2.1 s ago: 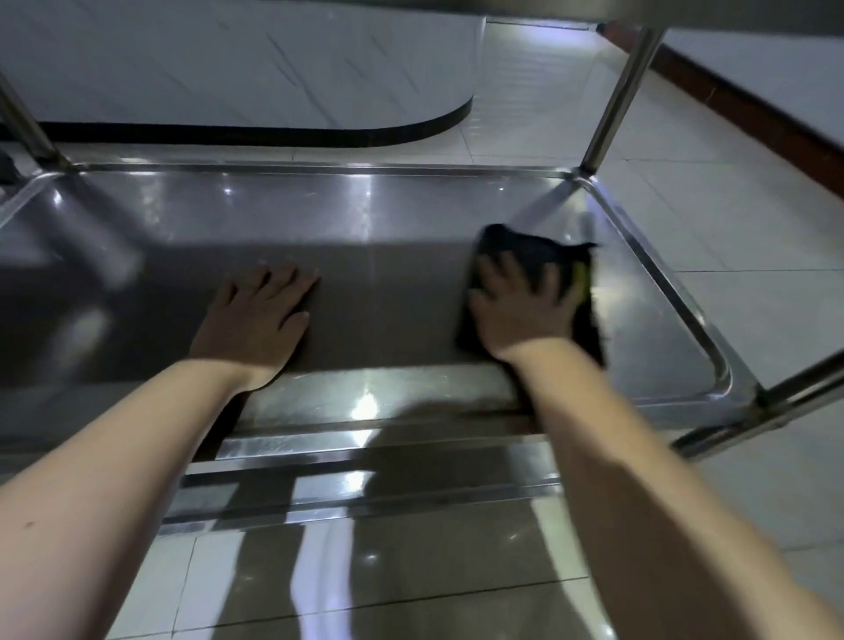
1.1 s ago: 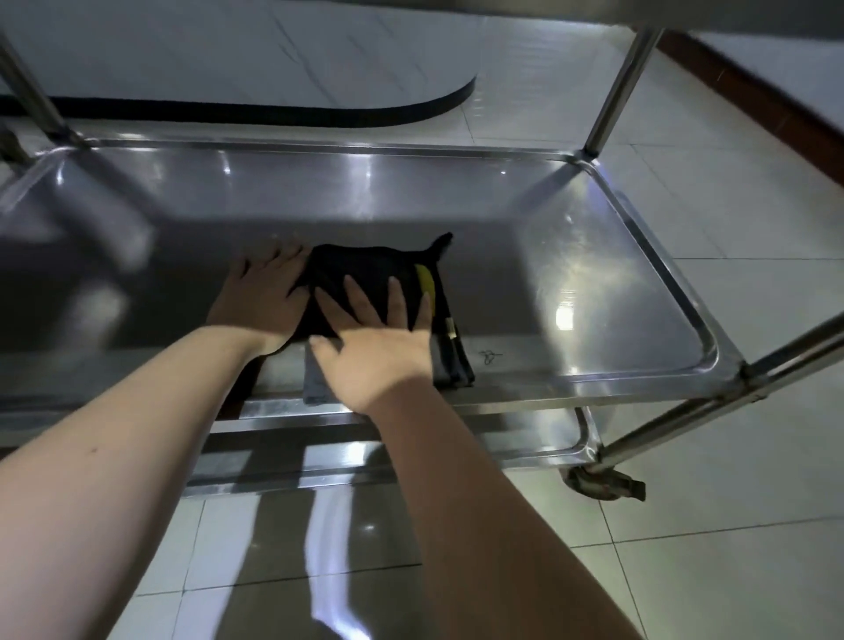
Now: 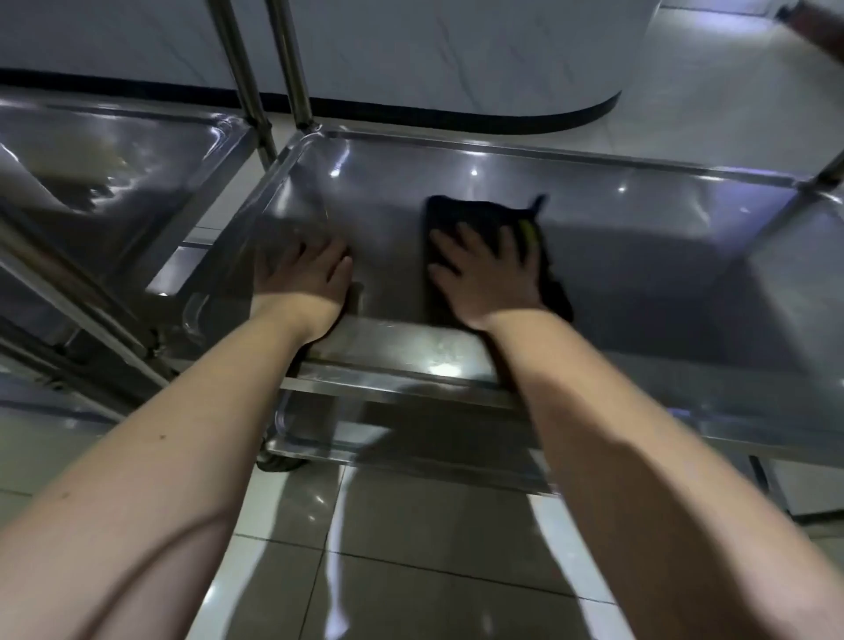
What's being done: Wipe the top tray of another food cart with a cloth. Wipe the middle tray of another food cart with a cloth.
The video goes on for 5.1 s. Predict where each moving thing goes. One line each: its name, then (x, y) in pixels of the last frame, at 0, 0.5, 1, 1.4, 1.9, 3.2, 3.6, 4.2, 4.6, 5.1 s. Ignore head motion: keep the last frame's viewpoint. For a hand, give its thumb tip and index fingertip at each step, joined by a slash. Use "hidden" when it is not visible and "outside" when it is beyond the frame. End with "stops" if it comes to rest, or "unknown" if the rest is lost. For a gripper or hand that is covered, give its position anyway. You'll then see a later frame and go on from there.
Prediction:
dark gray cloth with yellow patch: (491, 264) (428, 314) (674, 327) (378, 304) (248, 275) (504, 335) (504, 338) (672, 286) outside (738, 568)
left hand: (343, 262)/(342, 232) (334, 256)/(336, 225) (341, 260)/(344, 232) (321, 238)/(320, 213) (306, 266)/(281, 229) (549, 333)/(555, 294) (470, 337)/(406, 332) (623, 245)/(585, 221) (833, 381)/outside (669, 542)/(664, 535)
right hand: (434, 265)/(437, 230) (360, 326)/(361, 284) (590, 313)/(611, 276) (382, 291)/(385, 247) (491, 288)/(497, 257) (556, 272)/(549, 241) (511, 307)/(458, 274) (739, 258)/(778, 228) outside (782, 538)/(778, 525)

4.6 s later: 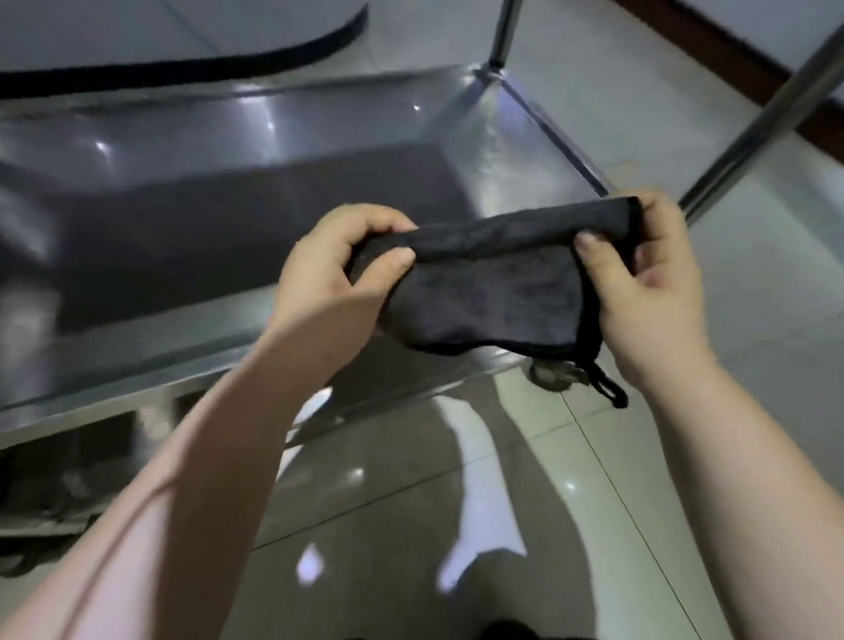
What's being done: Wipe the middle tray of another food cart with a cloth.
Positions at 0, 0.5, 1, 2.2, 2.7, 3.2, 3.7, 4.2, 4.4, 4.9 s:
dark gray cloth with yellow patch: (498, 282) (514, 396) (493, 334) (483, 304) (508, 303) (416, 350) (510, 322) (350, 360) (441, 317) (318, 358)
left hand: (405, 246)/(414, 230) (471, 402)/(466, 399) (415, 365)/(410, 337) (354, 347)/(351, 320) (352, 344)/(338, 319) (349, 345)/(339, 319) (288, 377)/(277, 350) (287, 375)/(279, 347) (291, 374)/(281, 346) (270, 384)/(257, 352)
right hand: (582, 235)/(603, 215) (532, 361)/(529, 353) (454, 348)/(465, 320) (449, 304)/(454, 281) (477, 306)/(478, 283) (390, 370)/(380, 340) (481, 327)/(483, 303) (321, 382)/(310, 352) (412, 324)/(414, 299) (282, 385)/(271, 359)

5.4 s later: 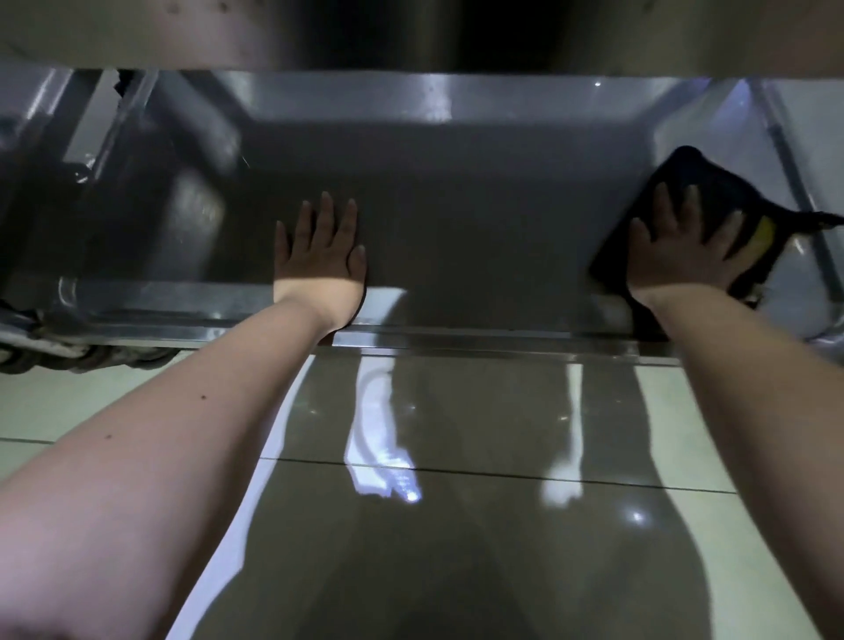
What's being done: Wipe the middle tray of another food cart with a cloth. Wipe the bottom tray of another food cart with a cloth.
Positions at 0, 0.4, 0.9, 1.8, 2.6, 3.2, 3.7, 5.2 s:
dark gray cloth with yellow patch: (694, 240) (391, 252) (320, 233) (154, 243) (369, 184) (275, 247) (487, 274) hidden
left hand: (354, 245)/(346, 197) (326, 227)/(328, 181) (357, 237)/(355, 188) (196, 242)/(184, 199) (404, 191)/(411, 155) (318, 248)/(305, 201) (479, 295)/(488, 256) unknown
right hand: (632, 225)/(658, 192) (334, 273)/(330, 222) (449, 258)/(464, 214) (413, 256)/(421, 213) (386, 269)/(419, 212) (426, 230)/(448, 204) (500, 234)/(484, 199) unknown

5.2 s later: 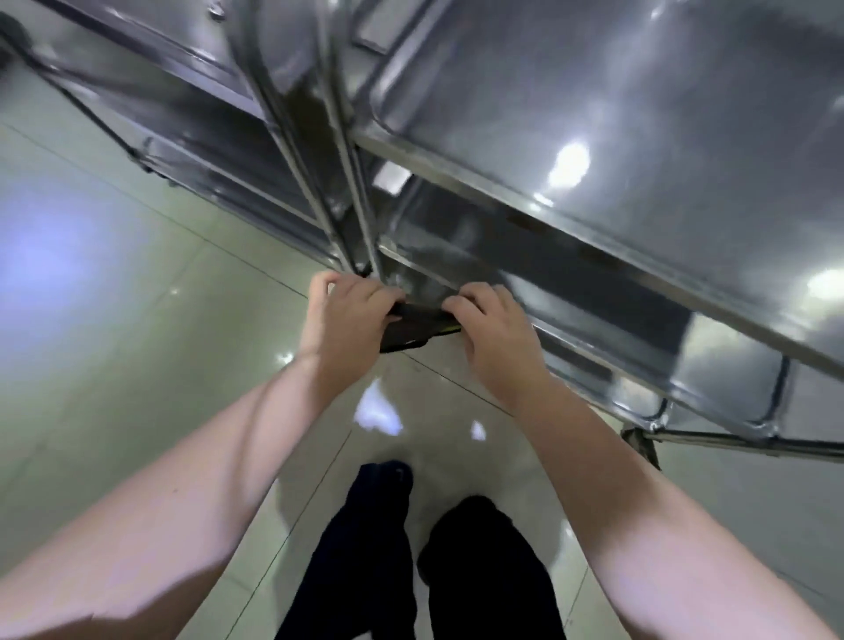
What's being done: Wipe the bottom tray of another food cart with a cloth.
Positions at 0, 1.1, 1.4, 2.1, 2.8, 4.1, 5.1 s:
dark gray cloth with yellow patch: (419, 326) outside outside outside outside outside outside
left hand: (378, 314)/(396, 307) outside outside outside outside outside outside
right hand: (473, 330)/(450, 309) outside outside outside outside outside outside

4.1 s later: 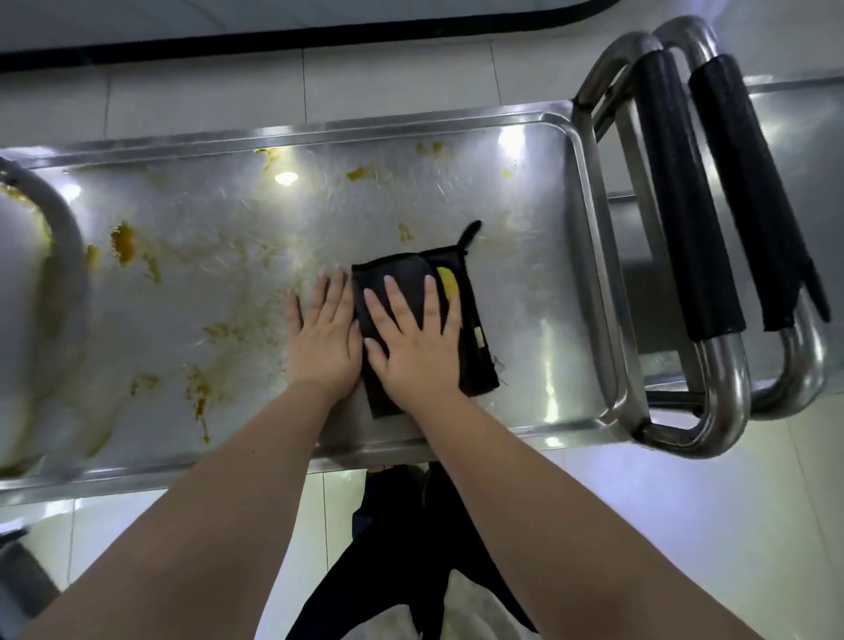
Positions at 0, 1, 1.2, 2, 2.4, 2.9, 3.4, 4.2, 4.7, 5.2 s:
dark gray cloth with yellow patch: (422, 327) (574, 275) (459, 243) (383, 207) (562, 158) (378, 158) (479, 143) (414, 302) (455, 235) (490, 187)
left hand: (355, 318)/(349, 274) (327, 219)/(328, 182) (327, 220)/(324, 180) (320, 213)/(303, 165) (326, 207)/(317, 166) (319, 204)/(302, 164) (335, 191)/(316, 153) (331, 194)/(315, 158) (357, 202)/(340, 158) (357, 202)/(345, 160)
right hand: (373, 341)/(380, 296) (532, 260)/(559, 230) (414, 233)/(439, 196) (337, 220)/(340, 182) (524, 147)/(548, 122) (339, 170)/(338, 136) (436, 134)/(459, 102) (372, 314)/(372, 270) (414, 241)/(426, 201) (449, 185)/(463, 150)

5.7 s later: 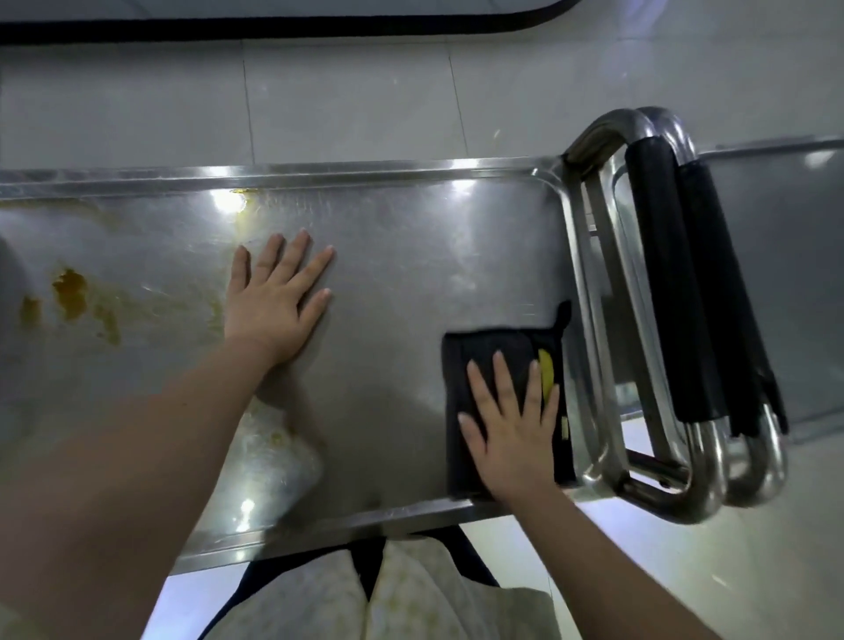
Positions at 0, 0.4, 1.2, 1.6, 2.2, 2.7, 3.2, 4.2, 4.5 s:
dark gray cloth with yellow patch: (506, 409) (513, 263) (429, 400) (366, 396) (261, 423) (415, 444) (159, 439) (154, 363) (173, 345)
left hand: (324, 287)/(324, 244) (325, 289)/(326, 247) (322, 285)/(324, 244) (178, 349)/(176, 302) (86, 386)/(86, 336) (71, 400)/(77, 349) (65, 399)/(68, 346) (55, 385)/(43, 331) (47, 336)/(33, 283)
right hand: (467, 412)/(479, 367) (475, 257)/(491, 219) (378, 408)/(390, 358) (317, 413)/(322, 358) (205, 423)/(233, 370) (374, 434)/(412, 391) (95, 467)/(105, 409) (99, 384)/(111, 331) (127, 357)/(132, 310)

